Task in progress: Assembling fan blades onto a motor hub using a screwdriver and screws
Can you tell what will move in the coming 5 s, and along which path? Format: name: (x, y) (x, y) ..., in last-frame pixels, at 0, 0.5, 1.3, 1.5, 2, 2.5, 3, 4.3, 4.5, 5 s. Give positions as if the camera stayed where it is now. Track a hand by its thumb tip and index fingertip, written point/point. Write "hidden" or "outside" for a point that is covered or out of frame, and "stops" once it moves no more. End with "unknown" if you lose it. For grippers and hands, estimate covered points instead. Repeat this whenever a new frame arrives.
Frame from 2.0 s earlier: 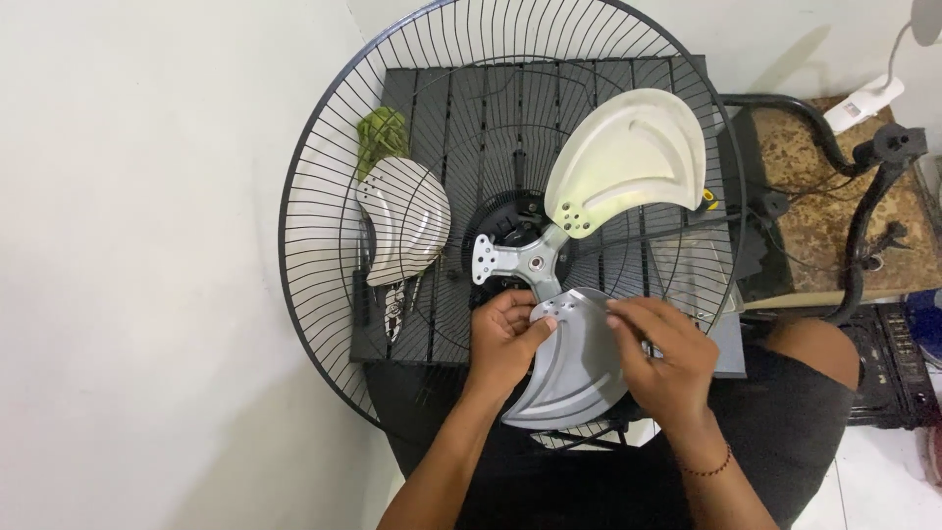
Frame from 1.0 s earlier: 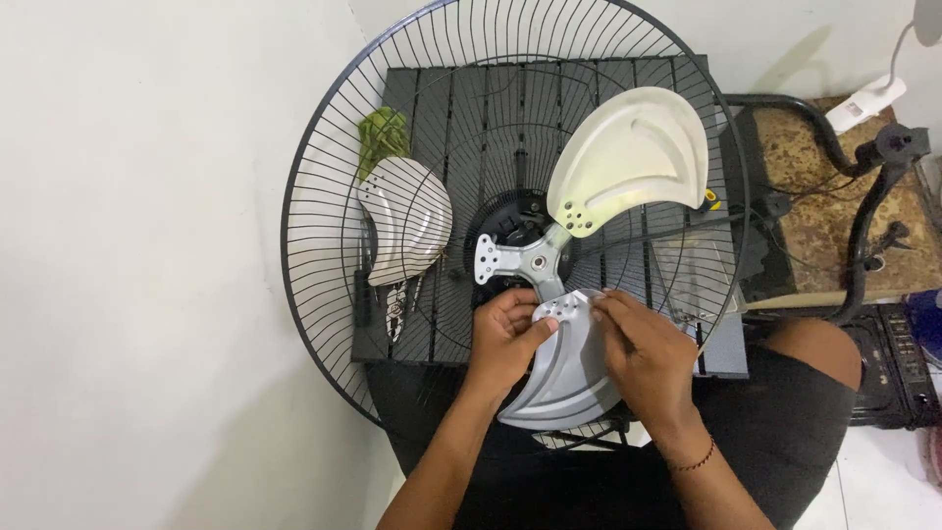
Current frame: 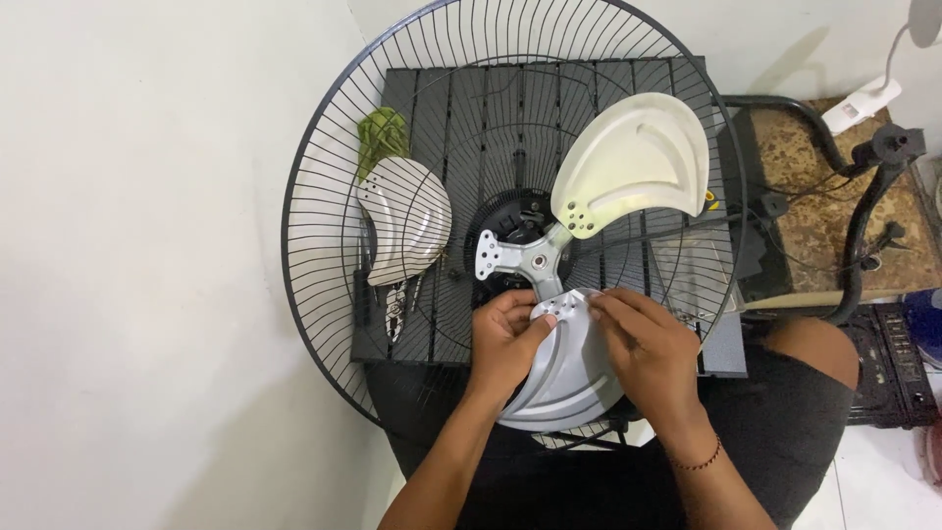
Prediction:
small screw: (589, 302) (586, 303) (585, 303) (584, 306) (574, 310) (560, 308) (571, 307) stops
right hand: (593, 305)/(589, 295) (587, 308)/(584, 300) (587, 311)/(584, 298) (589, 310)/(584, 297) (586, 315)/(577, 309) (568, 311)/(564, 310) (586, 307)/(581, 303) (571, 313)/(577, 306) stops

